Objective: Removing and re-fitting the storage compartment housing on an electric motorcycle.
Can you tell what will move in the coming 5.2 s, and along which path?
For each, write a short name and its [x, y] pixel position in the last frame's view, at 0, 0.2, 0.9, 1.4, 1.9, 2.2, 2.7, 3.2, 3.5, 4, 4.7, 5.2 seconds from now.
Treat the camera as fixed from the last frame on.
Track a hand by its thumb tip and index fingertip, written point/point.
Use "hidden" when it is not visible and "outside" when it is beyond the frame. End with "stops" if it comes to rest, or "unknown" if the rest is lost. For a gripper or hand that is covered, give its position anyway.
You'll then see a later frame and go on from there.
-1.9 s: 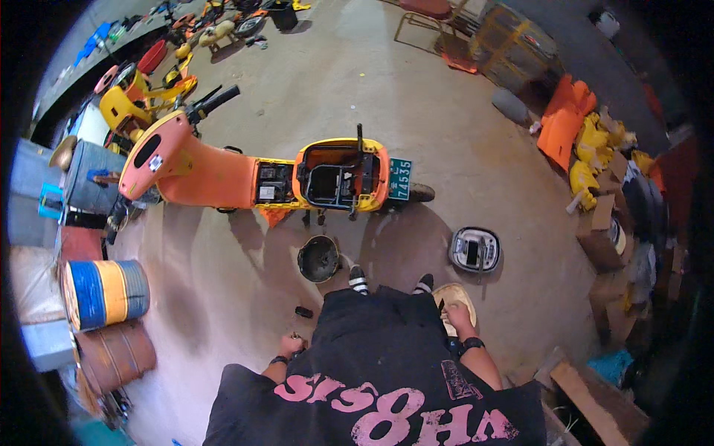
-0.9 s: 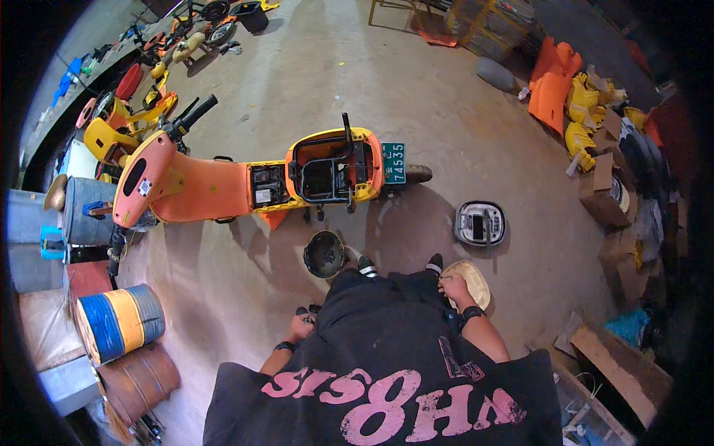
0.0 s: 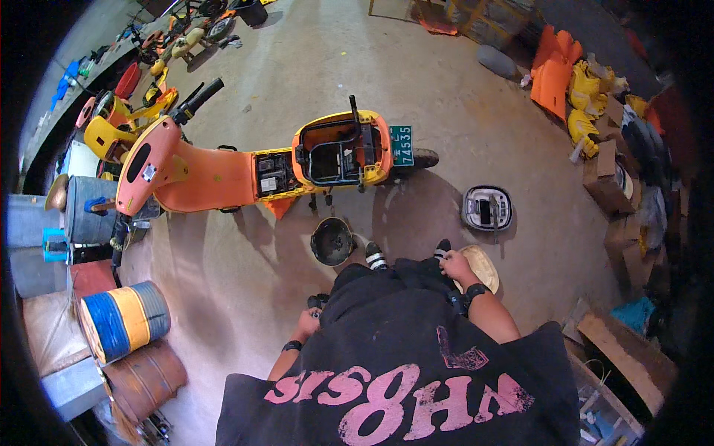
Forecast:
blue-black cordless drill: [316, 304] [314, 308] [315, 298] [314, 304] [319, 301] [319, 301] [315, 305] [333, 347] [349, 350] [335, 295] [405, 286] [422, 259]
black tubular metal rack: [336, 157] [336, 157] [336, 157] [336, 157] [336, 157] [336, 157] [336, 157] [344, 160] [348, 159] [356, 145] [429, 158] [408, 159]
left hand: [326, 318]/[321, 316] [325, 318]/[322, 316] [326, 312]/[319, 311] [327, 318]/[322, 313] [331, 316]/[325, 312] [330, 316]/[325, 313] [326, 323]/[325, 319] [346, 359]/[342, 354] [358, 361]/[357, 357] [360, 315]/[354, 310] [427, 285]/[425, 286] [446, 256]/[442, 256]
right hand: [440, 263]/[442, 259] [443, 266]/[444, 265] [442, 266]/[443, 263] [441, 265]/[442, 261] [443, 265]/[444, 261] [442, 265]/[442, 262] [354, 245]/[352, 232] [307, 194]/[320, 180] [315, 186]/[328, 189] [354, 170]/[361, 177] [453, 146]/[447, 145] [424, 130]/[420, 132]

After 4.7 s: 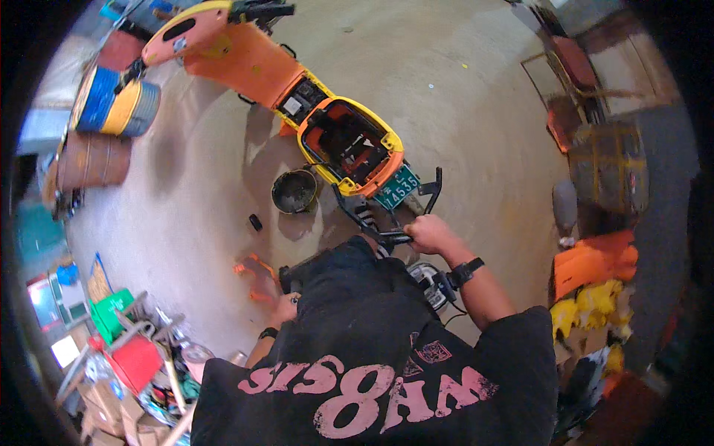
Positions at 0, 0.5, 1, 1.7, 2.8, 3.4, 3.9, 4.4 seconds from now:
blue-black cordless drill: [288, 284] [312, 283] [350, 319] [348, 301] [337, 302] [335, 306] [337, 302] [334, 296]
black tubular metal rack: [390, 229] [374, 212] [378, 195] [383, 185] [379, 192] [375, 194] [379, 191] [376, 187]
left hand: [301, 300]/[300, 299] [328, 300]/[325, 297] [361, 329]/[358, 324] [366, 309]/[359, 308] [353, 311]/[346, 310] [350, 311]/[347, 311] [349, 313]/[346, 310] [346, 305]/[344, 304]
right hand: [415, 242]/[414, 236] [407, 208]/[403, 206] [407, 198]/[405, 197] [406, 185]/[404, 184] [399, 189]/[397, 186] [393, 189]/[392, 186] [395, 186]/[392, 183] [388, 183]/[379, 172]

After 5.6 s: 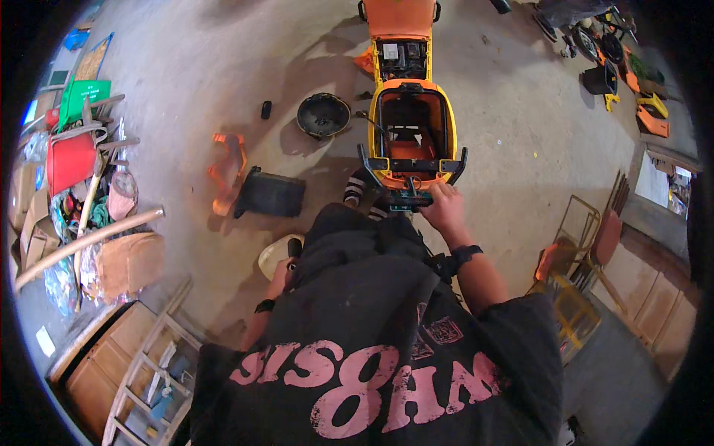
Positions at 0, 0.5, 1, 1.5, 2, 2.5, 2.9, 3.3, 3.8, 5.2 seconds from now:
blue-black cordless drill: [295, 251] [292, 245] [305, 263] [285, 250] [275, 159] [267, 142] [273, 150] stops
black tubular metal rack: [409, 195] [410, 184] [410, 184] [410, 174] [442, 214] [450, 215] [456, 220] [434, 215] [403, 197] [414, 205]
black plastic storage bin: [271, 194] [271, 194] [271, 194] [271, 194] [271, 194] [271, 194] [269, 194] [260, 196] [269, 178] [366, 106]
left hand: [295, 266]/[297, 261] [301, 261]/[301, 258] [320, 280]/[318, 273] [301, 269]/[299, 261] [286, 185]/[288, 180] [275, 167]/[277, 161] [253, 181]/[245, 185] [271, 212]/[267, 205] [250, 192]/[244, 185] [286, 92]/[302, 84]
right hand: [421, 201]/[429, 194] [426, 192]/[431, 182] [427, 193]/[433, 184] [429, 191]/[436, 182] [470, 220]/[474, 217] [470, 226]/[473, 223] [482, 220]/[488, 216] [455, 219]/[460, 214] [431, 215]/[438, 218] [398, 228]/[402, 214]

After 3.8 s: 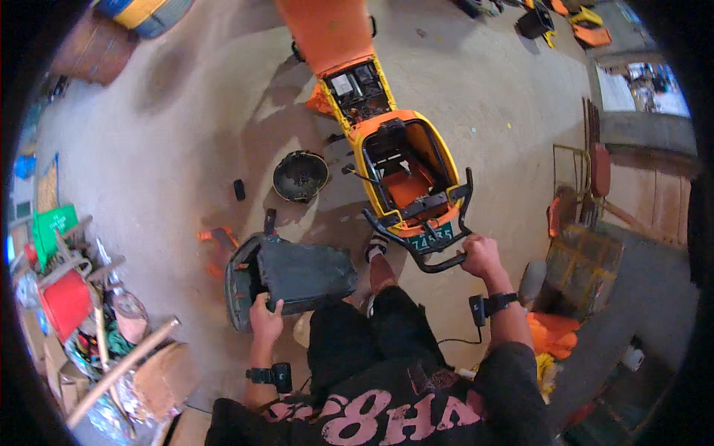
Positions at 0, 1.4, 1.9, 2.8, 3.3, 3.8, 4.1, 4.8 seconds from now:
black plastic storage bin: [290, 279] [402, 212] [430, 180] [457, 179] [470, 162] [471, 165] [472, 175] [461, 200]
left hand: [279, 301]/[269, 296] [312, 237]/[320, 211] [437, 148]/[428, 145] [370, 240]/[369, 238] [317, 243]/[320, 244] [347, 226]/[350, 227] [334, 232]/[336, 232] [358, 176]/[354, 179]
right hand: [463, 253]/[470, 254] [434, 276]/[431, 260] [449, 276]/[473, 207] [519, 173]/[510, 175] [527, 149]/[519, 155] [527, 153]/[519, 161] [526, 162]/[518, 174] [511, 175]/[507, 193]

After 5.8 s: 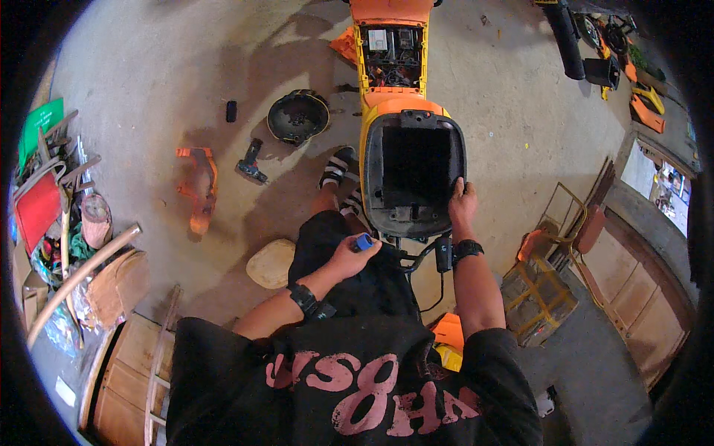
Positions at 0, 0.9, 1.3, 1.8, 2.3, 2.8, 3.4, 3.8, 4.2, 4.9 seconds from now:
black plastic storage bin: [415, 175] [412, 175] [406, 173] [400, 173] [400, 170] [411, 168] [414, 162] [419, 158] [425, 158] [419, 165]
black cable with blue plug: [363, 242] [363, 187] [388, 181] [386, 182] [390, 180] [378, 179] [344, 221] [361, 237] [330, 203] [308, 186]
left hand: [374, 238]/[372, 243] [367, 196]/[353, 190] [366, 202]/[350, 187] [358, 204]/[345, 185] [360, 199]/[351, 184] [370, 187]/[360, 181] [367, 209]/[373, 217] [375, 224]/[380, 234] [337, 198]/[349, 206] [315, 183]/[331, 188]
right hand: [460, 179]/[461, 187] [455, 177]/[462, 172] [454, 176]/[460, 171] [448, 176]/[455, 175] [449, 175]/[456, 175] [469, 188]/[470, 189] [432, 211]/[431, 214] [429, 213]/[434, 215] [438, 211]/[436, 217] [392, 220]/[399, 194]

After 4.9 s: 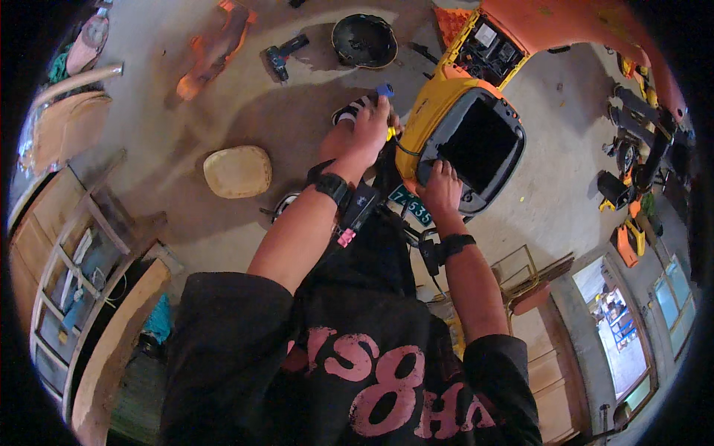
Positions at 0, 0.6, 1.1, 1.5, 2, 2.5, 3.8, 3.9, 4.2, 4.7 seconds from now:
black plastic storage bin: [474, 151] [480, 153] [471, 151] [477, 164] [532, 296] [469, 322] [355, 320] [343, 329] [311, 341] [304, 325]
black cable with blue plug: [384, 94] [459, 116] [437, 104] [413, 94] [390, 86] [446, 69] [448, 147] [434, 160] [416, 159] [410, 156]
left hand: [388, 98]/[396, 114] [457, 125]/[451, 122] [435, 139]/[423, 143] [437, 139]/[429, 143] [407, 109]/[400, 128] [448, 91]/[434, 100] [443, 152]/[424, 146] [427, 158]/[413, 150] [408, 156]/[402, 142] [403, 151]/[400, 141]
right hand: [416, 184]/[438, 164] [413, 184]/[438, 173] [470, 180]/[491, 186] [503, 194]/[499, 203] [559, 357]/[553, 352] [481, 361]/[470, 361] [356, 363]/[339, 355] [346, 369]/[328, 361] [314, 380]/[293, 375] [301, 368]/[283, 361]

